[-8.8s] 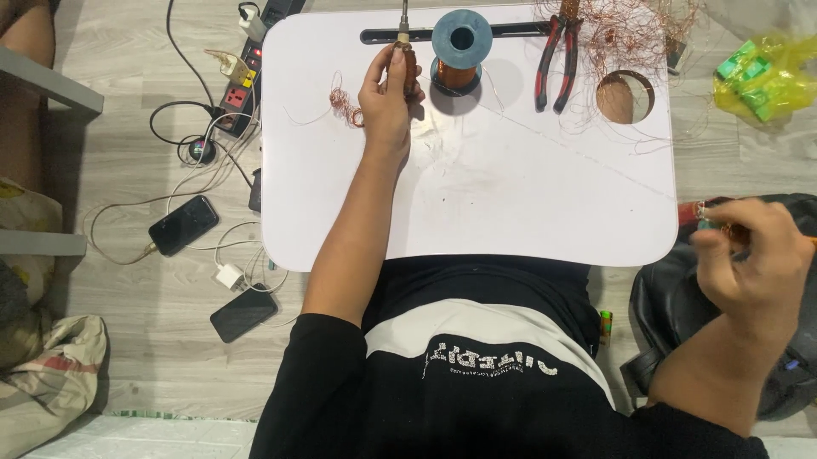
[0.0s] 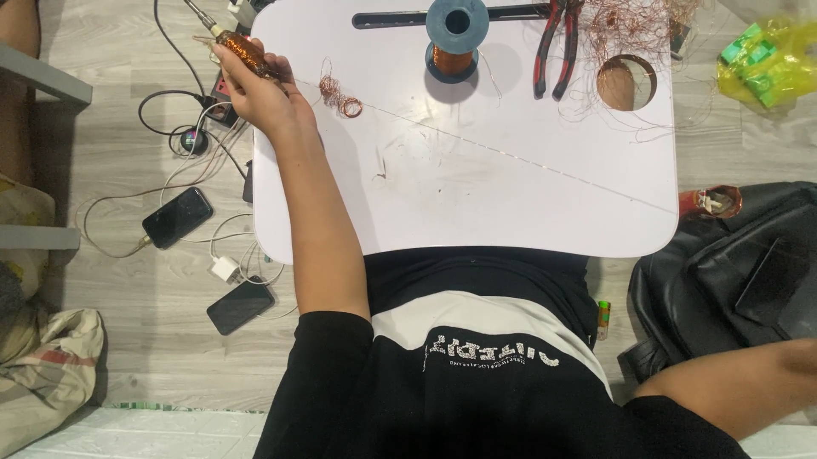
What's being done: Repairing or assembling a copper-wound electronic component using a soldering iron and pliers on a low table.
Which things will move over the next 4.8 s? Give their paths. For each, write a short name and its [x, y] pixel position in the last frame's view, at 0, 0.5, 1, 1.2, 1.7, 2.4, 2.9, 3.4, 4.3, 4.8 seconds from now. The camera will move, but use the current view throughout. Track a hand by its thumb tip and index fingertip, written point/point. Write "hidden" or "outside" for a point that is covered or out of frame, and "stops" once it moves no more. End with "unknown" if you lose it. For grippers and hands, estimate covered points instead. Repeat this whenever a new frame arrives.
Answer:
copper-wound motor armature: [245, 54] [245, 56] [220, 57] [241, 53] [284, 60] [383, 64] [413, 75] [413, 79] [423, 89] [427, 93]
thin teal-tipped stick wrapped in copper wire: hidden hidden [762, 268] [732, 246] [640, 180] stops
left hand: [217, 54]/[238, 40] [216, 55]/[239, 43] [188, 66]/[214, 39] [205, 62]/[229, 23] [245, 59]/[285, 37] [363, 52]/[381, 21] [396, 61]/[428, 43] [392, 57]/[430, 60] [420, 66]/[440, 69] [419, 65]/[448, 67]

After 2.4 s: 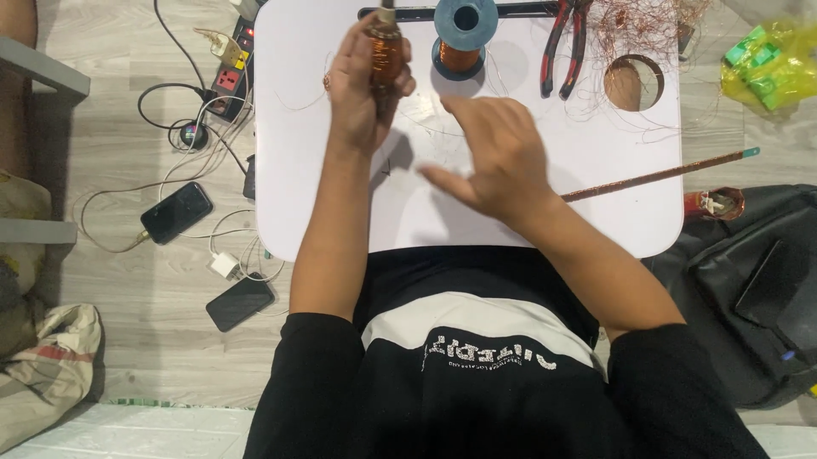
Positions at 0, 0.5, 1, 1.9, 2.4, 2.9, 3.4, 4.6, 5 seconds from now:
copper-wound motor armature: [384, 56] [414, 68] [415, 72] [424, 82] [429, 87] [433, 88] [429, 90] [417, 78] [420, 81]
left hand: [364, 44]/[382, 12] [397, 53]/[430, 35] [393, 49]/[432, 53] [421, 58]/[442, 62] [421, 57]/[450, 61] [424, 58]/[449, 77] [421, 63]/[452, 65] [385, 42]/[429, 64] [410, 54]/[426, 50]
right hand: [416, 162]/[444, 97] [468, 104]/[472, 113] [464, 113]/[466, 120] [462, 109]/[465, 118] [463, 106]/[467, 116] [465, 103]/[468, 113] [464, 104]/[471, 113] [468, 99]/[474, 109] [470, 100]/[474, 111]

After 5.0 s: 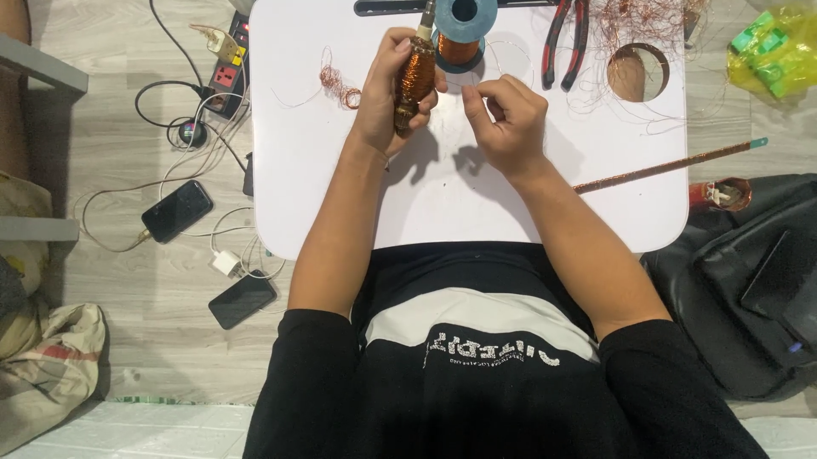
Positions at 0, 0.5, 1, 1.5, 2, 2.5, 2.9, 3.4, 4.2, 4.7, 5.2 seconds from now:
copper-wound motor armature: [415, 71] [417, 74] [426, 78] [427, 75] [435, 71] [438, 71] [432, 69] [430, 61] [432, 70] [436, 70] [439, 74]
left hand: [403, 43]/[421, 39] [421, 59]/[424, 58] [420, 58]/[443, 48] [406, 46]/[448, 60] [427, 60]/[447, 65] [415, 44]/[448, 51] [439, 66]/[436, 62] [412, 46]/[439, 42] [415, 48]/[452, 54] [409, 44]/[451, 59] [420, 47]/[461, 61]

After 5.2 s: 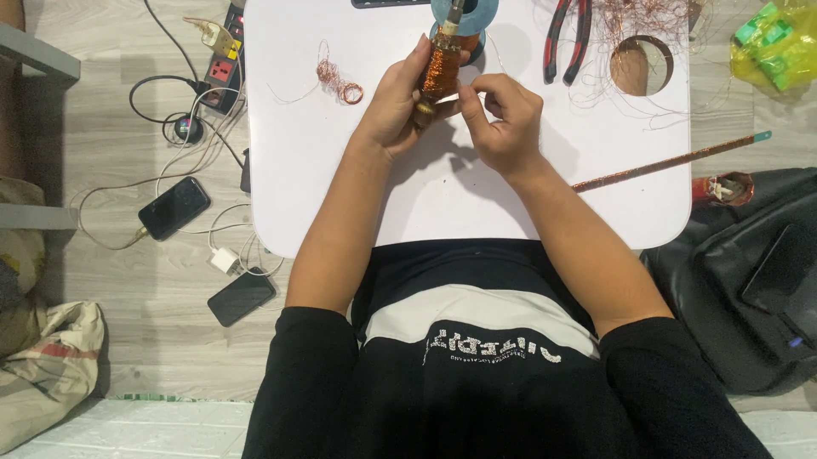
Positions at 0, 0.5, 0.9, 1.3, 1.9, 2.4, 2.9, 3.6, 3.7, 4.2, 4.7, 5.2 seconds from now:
copper-wound motor armature: [439, 70] [455, 64] [459, 61] [454, 60] [457, 61] [458, 60] [457, 61] [448, 59] [444, 59] [435, 40] [444, 51] [453, 62]
left hand: [420, 43]/[462, 57] [445, 87]/[458, 45] [436, 70]/[459, 41] [428, 61]/[453, 34] [434, 58]/[455, 38] [436, 55]/[452, 32] [435, 54]/[454, 33] [425, 45]/[453, 33] [422, 44]/[448, 34] [412, 40]/[423, 12] [418, 41]/[446, 26] [420, 35]/[469, 50]
right hand: [463, 90]/[468, 94] [473, 81]/[478, 76] [478, 81]/[481, 74] [476, 85]/[480, 64] [473, 83]/[472, 40] [470, 78]/[467, 53] [465, 82]/[469, 57] [473, 81]/[475, 82] [472, 83]/[474, 84] [479, 78]/[483, 77] [483, 69]/[488, 70] [482, 67]/[487, 66]

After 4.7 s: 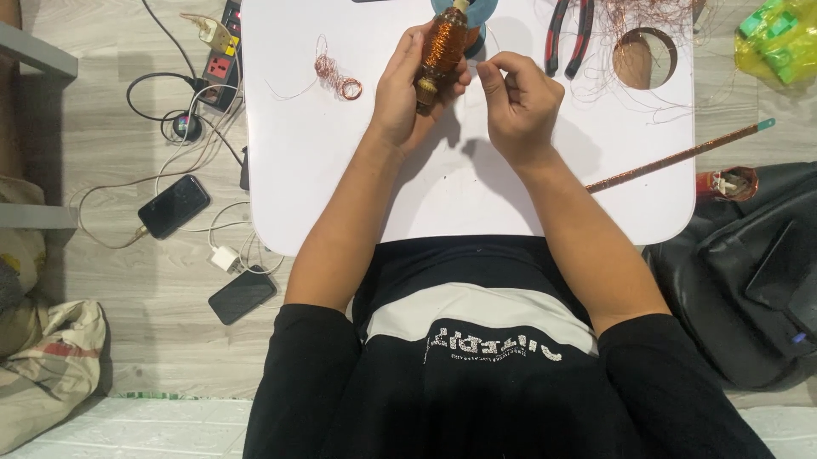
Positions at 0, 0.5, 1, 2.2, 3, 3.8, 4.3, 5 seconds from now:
copper-wound motor armature: [442, 46] [451, 57] [451, 63] [438, 60] [431, 56] [429, 53] [433, 61] [433, 64]
left hand: [415, 37]/[443, 21] [417, 30]/[467, 45] [444, 56]/[462, 34] [420, 34]/[454, 42] [410, 30]/[445, 38] [407, 27]/[444, 34] [429, 43]/[454, 45] [434, 47]/[453, 48]
right hand: [482, 63]/[486, 64] [481, 61]/[485, 61] [477, 62]/[484, 63] [467, 70]/[468, 71] [462, 78]/[461, 88] [458, 83]/[459, 97] [459, 81]/[460, 95] [462, 78]/[465, 92]

